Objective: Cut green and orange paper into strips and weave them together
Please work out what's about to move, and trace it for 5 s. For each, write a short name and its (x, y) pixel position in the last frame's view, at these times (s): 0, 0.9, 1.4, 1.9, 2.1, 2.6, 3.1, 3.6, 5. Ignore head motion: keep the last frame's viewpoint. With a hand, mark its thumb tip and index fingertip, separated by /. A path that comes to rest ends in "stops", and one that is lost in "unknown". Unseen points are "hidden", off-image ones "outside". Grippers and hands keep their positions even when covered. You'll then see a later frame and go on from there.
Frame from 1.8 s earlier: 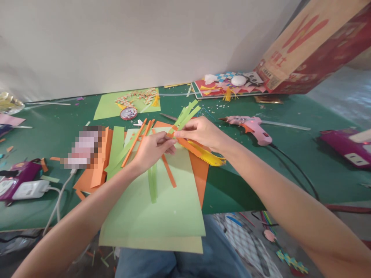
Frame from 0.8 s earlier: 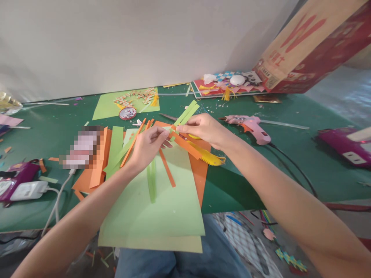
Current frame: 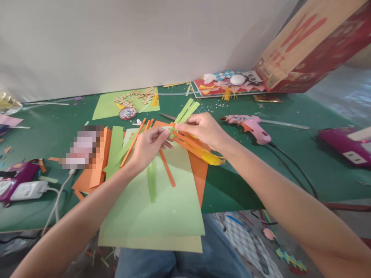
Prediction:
left hand: (175, 128)/(170, 138) (174, 130)/(170, 139) (173, 129)/(170, 138) (172, 130)/(169, 138) (172, 130)/(169, 139) (177, 142)/(171, 127) (178, 142)/(170, 130) (174, 141)/(169, 137) (178, 135)/(172, 144)
right hand: (171, 126)/(190, 134) (170, 133)/(180, 138) (169, 132)/(184, 139) (170, 130)/(190, 138) (171, 131)/(189, 138) (169, 133)/(182, 138) (169, 133)/(182, 139) (171, 134)/(182, 140) (172, 143)/(181, 143)

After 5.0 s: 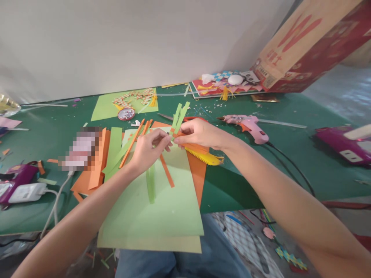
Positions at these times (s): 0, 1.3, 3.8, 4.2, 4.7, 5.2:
woven green and orange paper strips: (174, 130) (173, 130) (172, 136) (170, 135) (165, 130) (146, 116)
right hand: (170, 144)/(179, 144) (170, 135)/(178, 139) (174, 148)/(184, 152) (173, 146)/(184, 152) (173, 138)/(180, 144) (178, 123)/(182, 133)

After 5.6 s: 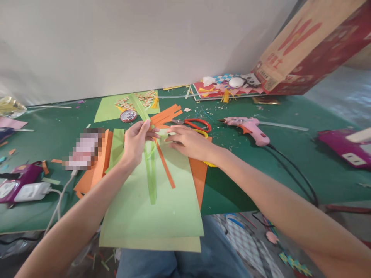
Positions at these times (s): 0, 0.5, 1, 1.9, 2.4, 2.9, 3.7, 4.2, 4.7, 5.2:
woven green and orange paper strips: (150, 120) (151, 121) (158, 124) (160, 125) (160, 125) (158, 124) (154, 122) (154, 123) (150, 120) (158, 125)
folded green paper strip: (164, 137) (174, 132) (174, 138) (177, 139) (175, 137) (178, 134) (188, 123) (181, 120) (185, 131) (185, 137)
left hand: (152, 117)/(151, 130) (151, 120)/(152, 128) (157, 125)/(157, 132) (160, 126)/(159, 134) (159, 125)/(158, 131) (156, 124)/(157, 129) (159, 125)/(157, 132) (156, 124)/(154, 130) (153, 121)/(149, 129) (162, 123)/(157, 131)
right hand: (169, 144)/(165, 144) (174, 133)/(168, 134) (171, 137)/(167, 137) (170, 140)/(163, 141) (166, 142)/(163, 140) (170, 135)/(168, 138) (179, 118)/(191, 119) (178, 120)/(179, 117) (177, 125)/(180, 128) (171, 129)/(174, 134)

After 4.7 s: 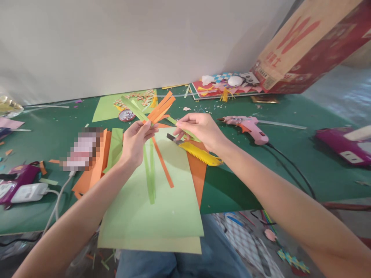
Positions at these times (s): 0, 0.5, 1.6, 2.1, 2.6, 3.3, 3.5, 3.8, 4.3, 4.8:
woven green and orange paper strips: (149, 119) (157, 124) (157, 125) (159, 125) (161, 127) (157, 123) (156, 122) (156, 122) (161, 125) (162, 126)
folded green paper strip: (184, 130) (184, 136) (182, 136) (187, 135) (184, 135) (175, 136) (174, 134) (173, 133) (166, 131) (162, 125)
left hand: (152, 120)/(148, 128) (160, 122)/(156, 130) (161, 123)/(156, 131) (166, 125)/(151, 131) (169, 129)/(156, 136) (160, 122)/(156, 131) (160, 123)/(159, 132) (160, 122)/(159, 130) (167, 126)/(164, 136) (168, 127)/(168, 137)
right hand: (176, 124)/(179, 127) (170, 128)/(173, 133) (171, 129)/(171, 132) (172, 126)/(175, 129) (171, 126)/(174, 131) (167, 132)/(174, 141) (167, 132)/(174, 139) (168, 130)/(173, 138) (167, 131)/(171, 141) (166, 132)/(171, 142)

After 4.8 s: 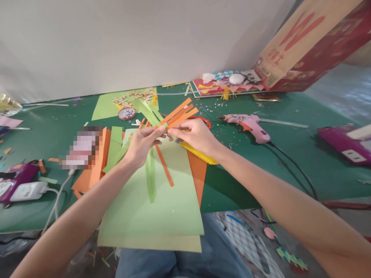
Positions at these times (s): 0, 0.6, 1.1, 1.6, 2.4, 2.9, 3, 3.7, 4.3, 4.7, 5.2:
woven green and orange paper strips: (162, 124) (161, 124) (162, 124) (162, 125) (165, 128) (163, 127) (163, 127) (167, 125) (171, 135) (163, 128) (161, 127)
left hand: (168, 125)/(167, 135) (166, 124)/(164, 134) (164, 124)/(163, 133) (169, 127)/(162, 137) (170, 130)/(166, 136) (168, 130)/(162, 135) (170, 131)/(164, 136) (166, 136)/(168, 133) (169, 133)/(164, 137) (162, 126)/(158, 130) (160, 126)/(156, 125)
right hand: (166, 131)/(171, 140) (165, 132)/(169, 140) (165, 133)/(170, 137) (164, 133)/(170, 138) (165, 135)/(170, 139) (170, 131)/(175, 131) (169, 132)/(172, 134) (171, 126)/(173, 130) (170, 136)/(169, 135) (188, 103)/(185, 107) (163, 141)/(170, 145)

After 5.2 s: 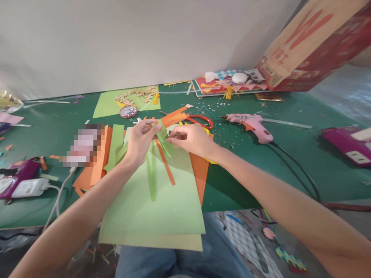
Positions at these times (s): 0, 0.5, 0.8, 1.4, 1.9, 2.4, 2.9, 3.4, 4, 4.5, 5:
woven green and orange paper strips: (163, 125) (165, 126) (166, 128) (168, 132) (168, 133) (168, 131) stops
left hand: (162, 124)/(158, 123) (164, 126)/(162, 124) (164, 128)/(162, 125) (167, 134)/(168, 130) (167, 134)/(168, 129) (166, 133)/(167, 127) (170, 130)/(167, 125) (170, 128)/(167, 124) (172, 131)/(168, 125) (174, 135)/(167, 128) (174, 132)/(168, 128)
right hand: (166, 139)/(172, 143) (166, 140)/(175, 145) (167, 134)/(173, 140) (177, 123)/(176, 127) (177, 124)/(175, 127) (175, 128)/(175, 129) (171, 134)/(174, 136) (176, 133)/(182, 138) (175, 139)/(184, 142) (171, 142)/(179, 146) (167, 135)/(177, 141)

